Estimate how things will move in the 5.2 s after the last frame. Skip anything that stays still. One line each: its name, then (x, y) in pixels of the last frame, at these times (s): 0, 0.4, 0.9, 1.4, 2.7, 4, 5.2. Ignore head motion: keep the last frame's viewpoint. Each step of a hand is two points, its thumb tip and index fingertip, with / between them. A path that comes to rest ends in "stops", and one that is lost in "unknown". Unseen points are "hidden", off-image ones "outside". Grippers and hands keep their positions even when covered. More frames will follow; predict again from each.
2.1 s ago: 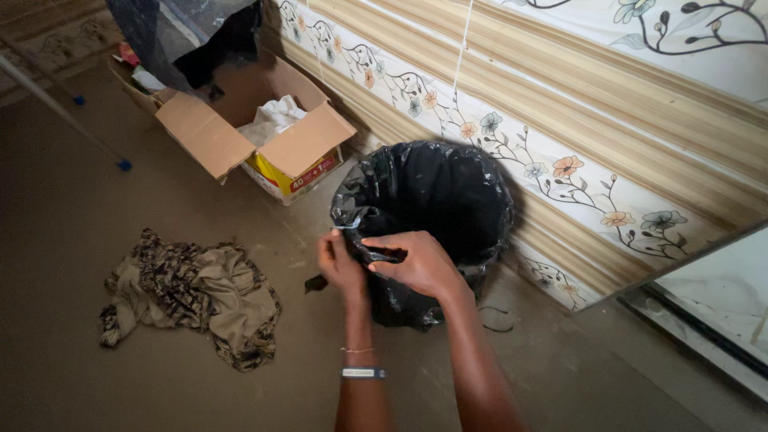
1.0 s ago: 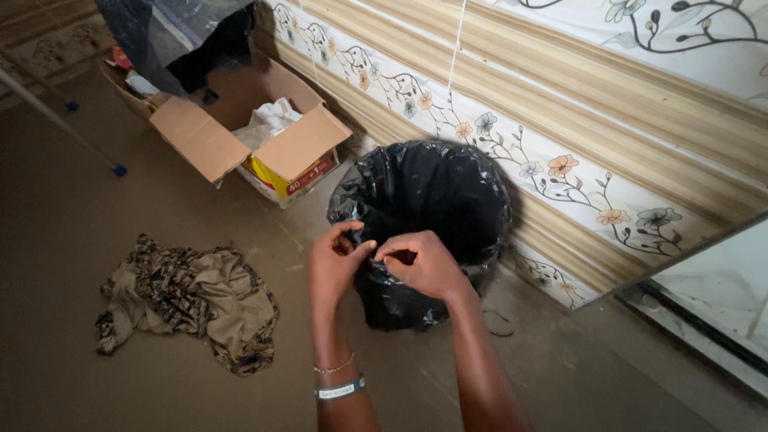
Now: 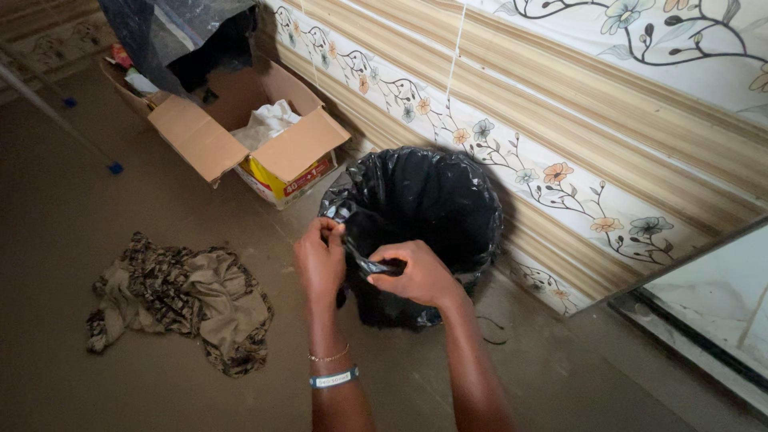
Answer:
left hand: (341, 226)/(335, 231) (344, 213)/(314, 210) (339, 219)/(326, 241) (346, 211)/(328, 211) (343, 221)/(339, 227) (345, 222)/(339, 237) (347, 228)/(336, 225)
right hand: (372, 281)/(373, 266) (373, 278)/(380, 262) (391, 274)/(388, 258) (386, 273)/(387, 266) (386, 274)/(388, 257) (423, 280)/(424, 268) (458, 268)/(461, 261)

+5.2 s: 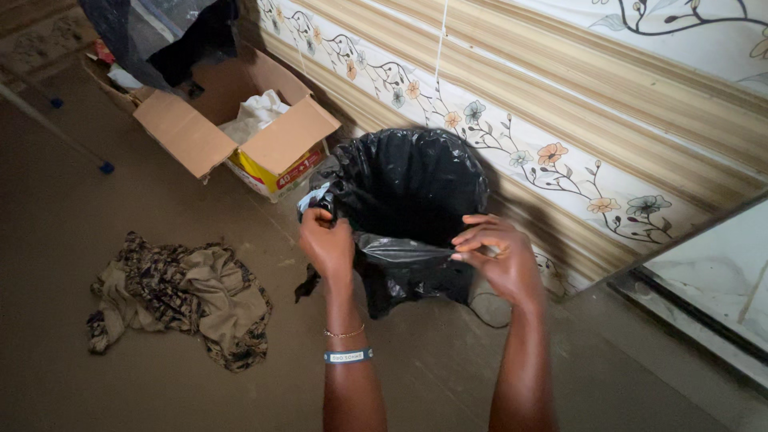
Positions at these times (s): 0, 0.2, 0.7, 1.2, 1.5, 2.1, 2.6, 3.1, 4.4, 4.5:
left hand: (341, 220)/(330, 219) (338, 218)/(328, 219) (339, 218)/(329, 220) (341, 214)/(332, 217) (375, 216)/(359, 211) (454, 267)/(445, 253) (466, 255)/(472, 246) (454, 277)/(460, 263) (454, 243)/(451, 235) (458, 243)/(455, 238)
right hand: (453, 256)/(455, 249) (471, 249)/(483, 242) (468, 230)/(473, 244) (488, 220)/(488, 239) (475, 226)/(476, 240) (467, 230)/(471, 249) (462, 274)/(465, 271) (464, 277)/(464, 274) (463, 277)/(478, 277) (457, 273)/(482, 276)

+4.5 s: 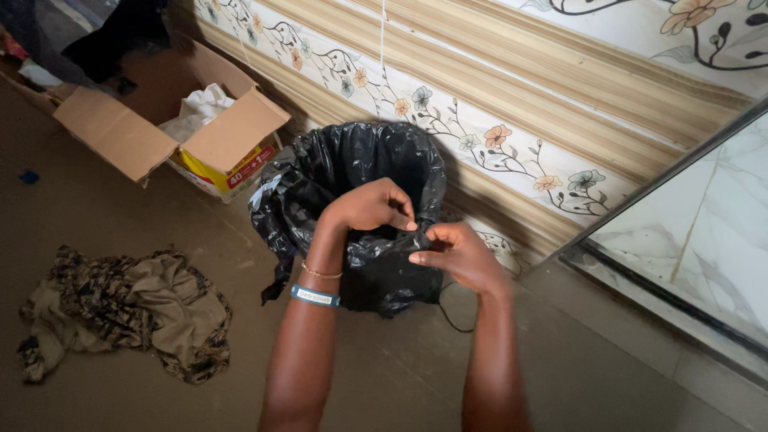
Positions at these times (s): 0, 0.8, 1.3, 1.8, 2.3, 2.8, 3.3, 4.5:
left hand: (411, 229)/(409, 224) (407, 215)/(403, 219) (412, 210)/(407, 214) (403, 214)/(397, 216) (414, 218)/(411, 211) (418, 250)/(404, 234) (416, 245)/(394, 251) (408, 242)/(391, 232)
right hand: (412, 259)/(436, 259) (428, 246)/(433, 255) (418, 262)/(422, 254) (419, 258)/(440, 264) (425, 237)/(427, 246) (428, 224)/(430, 219) (435, 215)/(440, 214) (411, 258)/(415, 250)

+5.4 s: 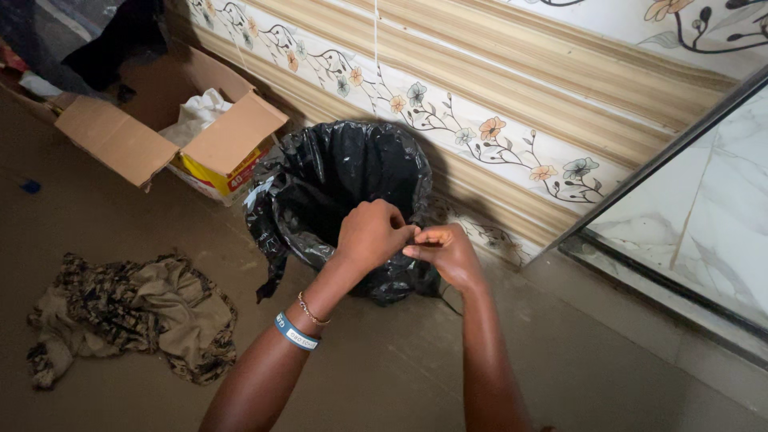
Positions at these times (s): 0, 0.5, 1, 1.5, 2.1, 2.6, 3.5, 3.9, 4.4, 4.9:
waste bin lined with black plastic bag: (343, 209) (341, 204) (331, 204) (306, 194) (302, 193) (306, 188) (304, 193) (293, 191) (298, 192) (301, 193)
left hand: (414, 233)/(400, 231) (414, 237)/(401, 229) (401, 229)/(389, 229) (361, 198)/(351, 192) (362, 194)/(351, 194) (360, 184)/(351, 182) (347, 186)/(336, 175) (331, 184)/(319, 181) (323, 186)/(305, 185) (329, 194)/(313, 186)
right hand: (407, 253)/(409, 248) (411, 254)/(416, 253) (411, 248)/(415, 240) (374, 244)/(377, 239) (388, 230)/(386, 229) (369, 258)/(385, 252) (364, 255)/(374, 251) (361, 264)/(374, 257) (382, 279)/(381, 276) (368, 241)/(376, 242)

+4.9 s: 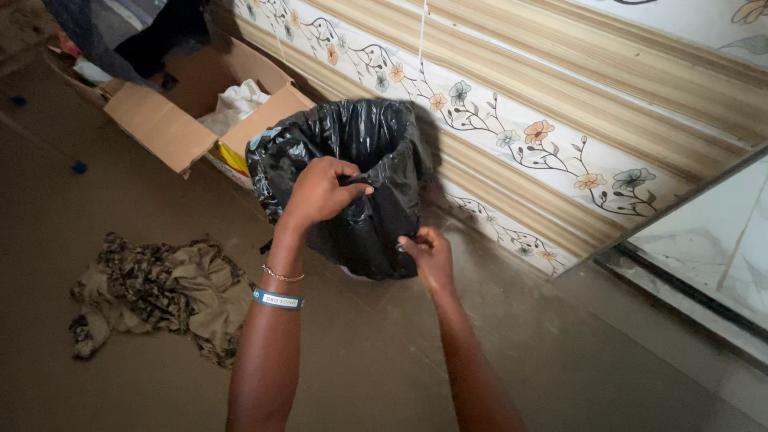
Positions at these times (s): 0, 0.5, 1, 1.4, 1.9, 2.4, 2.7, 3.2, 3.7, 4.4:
waste bin lined with black plastic bag: (340, 188) (335, 192) (364, 196) (378, 198) (385, 197) (359, 202) (367, 207) (372, 207) stops
left hand: (370, 190)/(354, 182) (362, 188)/(348, 182) (409, 219)/(400, 210) (406, 239)/(403, 223) (408, 242)/(405, 227) (419, 221)/(405, 217) (437, 252)/(415, 237) (432, 229)/(439, 219) (427, 221)/(429, 218) (431, 231)/(436, 224)
right hand: (402, 239)/(409, 241) (397, 265)/(402, 264) (428, 216)/(437, 209) (424, 224)/(425, 214) (430, 223)/(429, 218) (445, 216)/(450, 212) (439, 221)/(446, 217) (452, 223)/(453, 219) (456, 229)/(457, 228) (454, 230)/(454, 224)

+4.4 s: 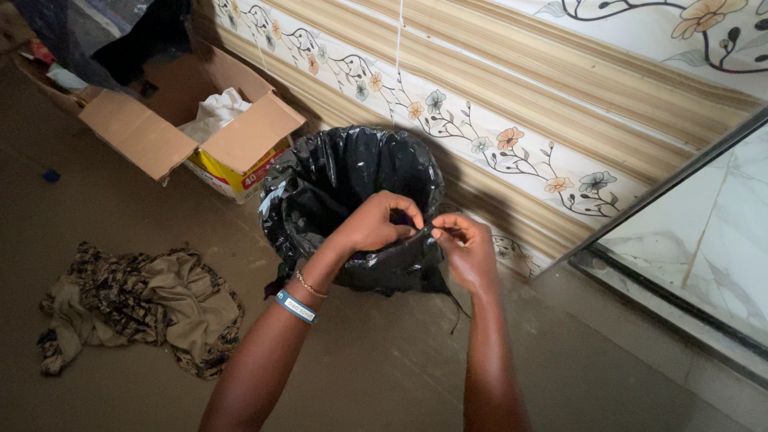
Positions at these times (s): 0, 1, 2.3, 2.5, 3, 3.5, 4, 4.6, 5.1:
left hand: (410, 235)/(415, 228) (403, 224)/(415, 220) (427, 216)/(423, 219) (426, 220)/(422, 216) (419, 207)/(420, 209) (417, 214)/(421, 211) (408, 221)/(408, 209) (416, 215)/(416, 212) (414, 218)/(418, 203)
right hand: (432, 234)/(432, 228) (440, 222)/(446, 234) (434, 231)/(433, 227) (435, 230)/(435, 238) (436, 236)/(442, 236) (434, 240)/(439, 232) (413, 257)/(425, 250) (429, 256)/(428, 248) (444, 241)/(440, 237)

